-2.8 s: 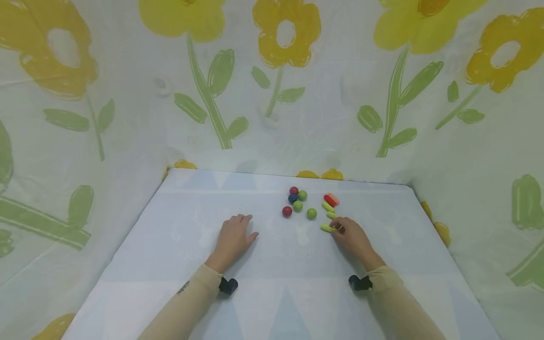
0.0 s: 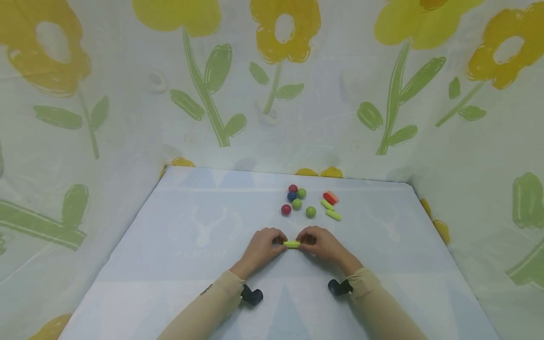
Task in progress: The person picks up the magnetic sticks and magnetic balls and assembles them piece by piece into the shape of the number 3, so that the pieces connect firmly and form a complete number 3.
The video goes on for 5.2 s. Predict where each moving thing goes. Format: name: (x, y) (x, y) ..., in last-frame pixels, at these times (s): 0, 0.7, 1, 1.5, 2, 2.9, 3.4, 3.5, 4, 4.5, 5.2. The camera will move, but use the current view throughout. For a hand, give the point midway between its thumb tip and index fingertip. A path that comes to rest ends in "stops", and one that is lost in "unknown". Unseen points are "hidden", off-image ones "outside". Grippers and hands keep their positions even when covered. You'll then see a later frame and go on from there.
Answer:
green magnetic ball: (310, 212) (310, 212) (310, 212) (310, 212) (310, 213) (308, 232) (306, 242) stops
right hand: (296, 246) (301, 238) (310, 225) (312, 213) (309, 213) (306, 233) (305, 242) stops

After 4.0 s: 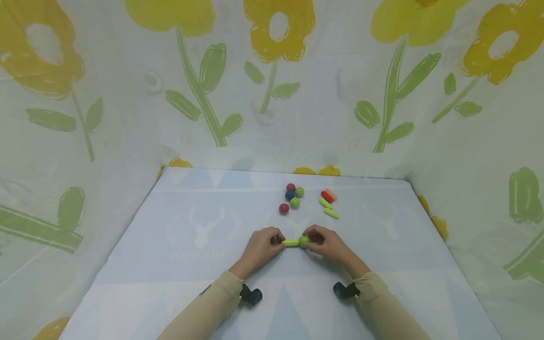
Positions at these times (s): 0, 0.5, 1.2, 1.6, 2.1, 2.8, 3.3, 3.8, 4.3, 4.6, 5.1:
red magnetic ball: (284, 209) (284, 209) (284, 209) (284, 209) (284, 209) (284, 209) (284, 208) (282, 212) (280, 219) (279, 224) (277, 231)
left hand: (283, 245) (283, 243) (281, 238) (277, 230) (275, 217) (280, 209) (282, 209) (282, 213) (280, 222) (279, 226) (276, 233)

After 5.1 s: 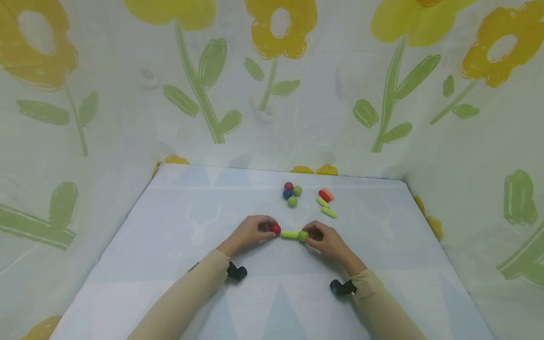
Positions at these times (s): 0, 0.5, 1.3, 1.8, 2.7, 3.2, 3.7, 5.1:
left hand: (274, 231) (275, 233) (276, 235) (277, 236) (282, 236) (297, 235) (303, 235) (307, 238)

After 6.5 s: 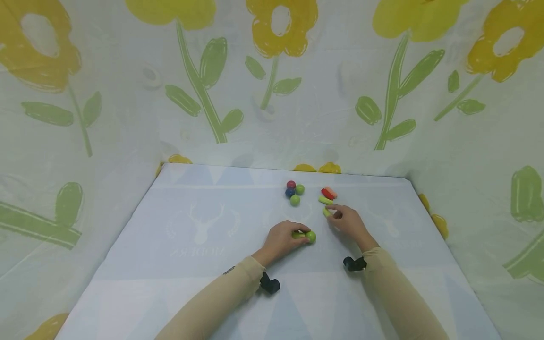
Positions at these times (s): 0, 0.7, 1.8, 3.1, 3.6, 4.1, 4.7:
lime green magnetic stick: (327, 213) (323, 220) (311, 223) stops
right hand: (327, 214) (321, 221) (310, 221) (309, 222) (310, 222) (310, 222) (310, 213)

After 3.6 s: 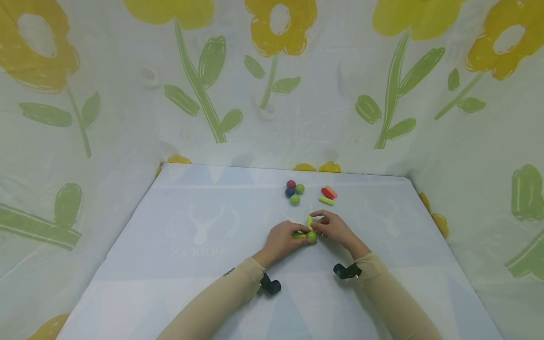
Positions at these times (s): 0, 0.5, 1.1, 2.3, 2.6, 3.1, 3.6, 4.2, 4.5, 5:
green magnetic ball: (295, 199) (295, 199) (295, 199) (294, 199) (295, 200) (299, 204) (306, 208) (309, 211) stops
right hand: (310, 221) (310, 221) (310, 212) (295, 201) (294, 202) (297, 204) (305, 208) (309, 211) stops

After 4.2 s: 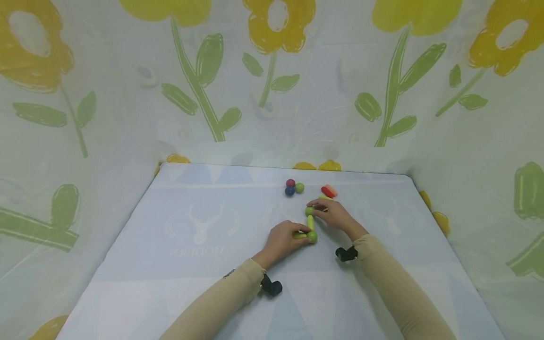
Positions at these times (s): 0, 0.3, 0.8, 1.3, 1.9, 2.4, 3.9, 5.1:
right hand: (308, 210) (308, 211) (309, 211) (309, 211) (313, 208) (325, 201) (322, 208) (317, 204)

